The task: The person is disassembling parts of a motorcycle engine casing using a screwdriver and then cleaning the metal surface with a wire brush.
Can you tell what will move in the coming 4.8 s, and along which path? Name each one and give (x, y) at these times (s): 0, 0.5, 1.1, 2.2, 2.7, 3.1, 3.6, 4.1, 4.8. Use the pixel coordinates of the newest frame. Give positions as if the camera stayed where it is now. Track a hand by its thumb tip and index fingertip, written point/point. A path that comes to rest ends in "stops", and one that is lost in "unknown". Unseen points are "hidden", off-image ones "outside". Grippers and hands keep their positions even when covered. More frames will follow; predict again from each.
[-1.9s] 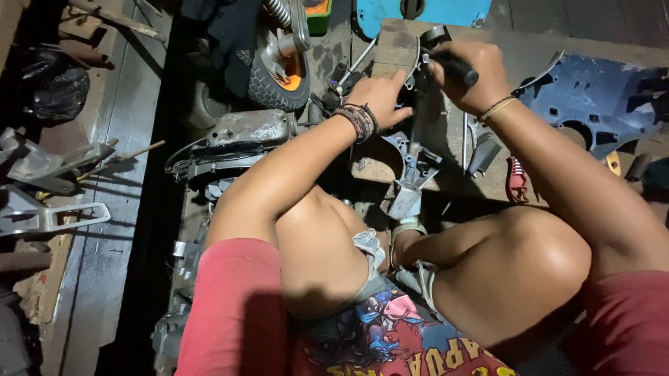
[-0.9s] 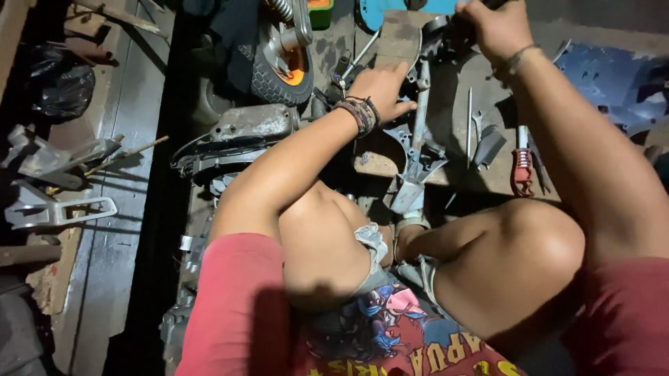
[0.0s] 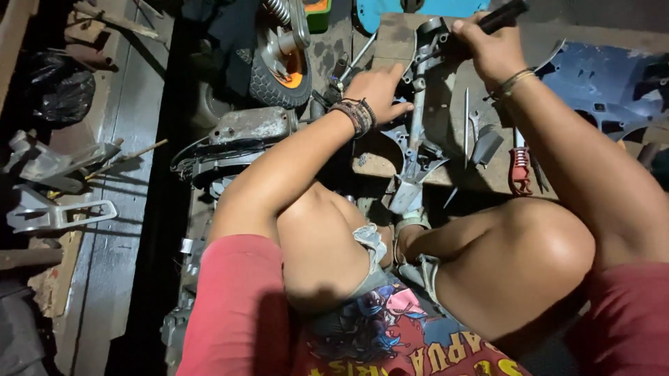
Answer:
black-handled screwdriver: (487, 24) (441, 62) (445, 65) (457, 54) (477, 51) (474, 98) (439, 128) (439, 133) (438, 141)
metal handlebar assembly with gray casing: (417, 116) (417, 116) (417, 116) (417, 116) (417, 116) (424, 103) (419, 106) (430, 101) (430, 101)
left hand: (408, 103)/(393, 75) (398, 104)/(394, 75) (401, 104)/(391, 74) (402, 104)/(392, 72) (406, 81)/(396, 71) (412, 64)/(402, 50) (415, 61)/(407, 36) (403, 126)/(402, 97) (415, 120)/(403, 96)
right hand: (459, 24)/(459, 33) (421, 71)/(434, 73) (424, 75)/(430, 70) (434, 58)/(434, 57) (454, 51)/(458, 65) (453, 108)/(448, 105) (430, 135)/(421, 131) (433, 143)/(425, 127) (443, 149)/(421, 131)

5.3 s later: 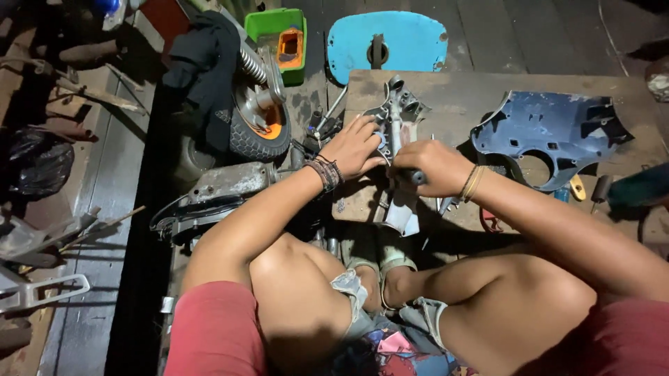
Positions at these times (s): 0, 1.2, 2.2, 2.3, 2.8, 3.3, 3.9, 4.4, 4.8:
black-handled screwdriver: (410, 175) (419, 164) (425, 171) (419, 172) (415, 170) (427, 131) (411, 131) (395, 119) (395, 127)
metal handlebar assembly with gray casing: (396, 146) (393, 144) (392, 145) (392, 145) (390, 147) (391, 152) (387, 161) stops
left hand: (385, 160)/(372, 141) (383, 161)/(370, 138) (381, 156)/(370, 135) (383, 155)/(370, 135) (381, 158)/(373, 135) (381, 164)/(368, 139) (383, 155)/(372, 102) stops
right hand: (408, 186)/(395, 171) (402, 171)/(405, 161) (408, 177)/(405, 168) (402, 180)/(401, 170) (399, 174)/(402, 165) (406, 139)/(409, 130) (397, 136)/(400, 135) (380, 126)/(392, 127) (386, 136)/(388, 130)

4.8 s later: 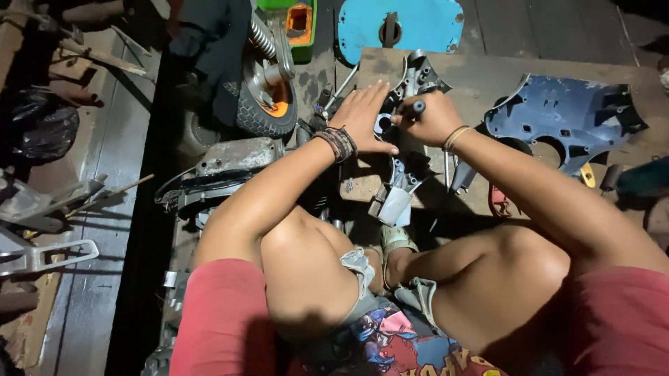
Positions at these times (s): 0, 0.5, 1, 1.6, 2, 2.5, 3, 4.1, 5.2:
black-handled screwdriver: (410, 111) (406, 112) (403, 122) (406, 114) (411, 108) (433, 93) (422, 105) (394, 111) (410, 105)
left hand: (398, 152)/(389, 82) (395, 148)/(386, 83) (391, 142)/(382, 84) (394, 143)/(380, 87) (390, 145)/(379, 84) (381, 146)/(381, 86) stops
right hand: (400, 120)/(402, 114) (396, 121)/(397, 112) (392, 132)/(392, 121) (395, 126)/(396, 116) (399, 120)/(402, 112) (411, 92)/(420, 92) (403, 112)/(413, 109) (397, 127)/(396, 101) (412, 118)/(404, 103)

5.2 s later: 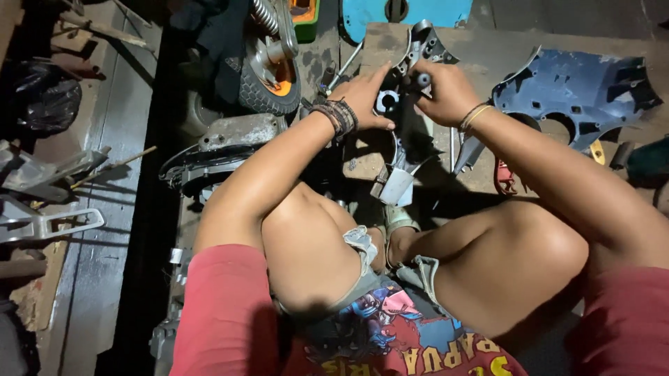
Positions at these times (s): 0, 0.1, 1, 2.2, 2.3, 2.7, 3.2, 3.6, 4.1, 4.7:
black-handled screwdriver: (418, 82) (420, 84) (421, 89) (418, 99) (415, 106) (411, 110) (413, 107) (412, 112) (410, 111) (411, 102)
right hand: (419, 96)/(412, 80) (422, 96)/(409, 85) (420, 99)/(417, 81) (414, 112)/(410, 102) (412, 117)/(404, 103) (413, 124)/(399, 102) (412, 120)/(401, 97) (414, 126)/(404, 104) (411, 123)/(401, 106) (406, 113)/(410, 102)

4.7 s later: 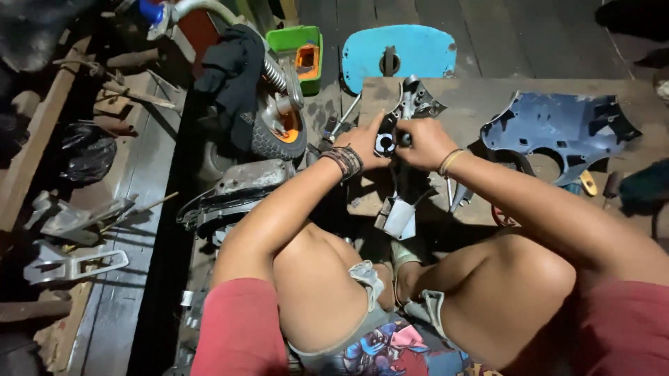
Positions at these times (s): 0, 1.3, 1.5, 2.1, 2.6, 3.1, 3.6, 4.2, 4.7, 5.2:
black-handled screwdriver: (402, 139) (404, 136) (422, 113) (407, 141) (404, 148) (405, 143) (401, 147) (404, 147) (404, 152) (400, 157)
right hand: (398, 149)/(402, 139) (406, 145)/(401, 140) (415, 119)/(415, 117) (410, 152)/(404, 143) (404, 156)/(402, 150) (405, 156)/(402, 147) (400, 157)/(399, 149) (399, 158)/(401, 147) (405, 161)/(400, 153) (398, 166)/(395, 161)

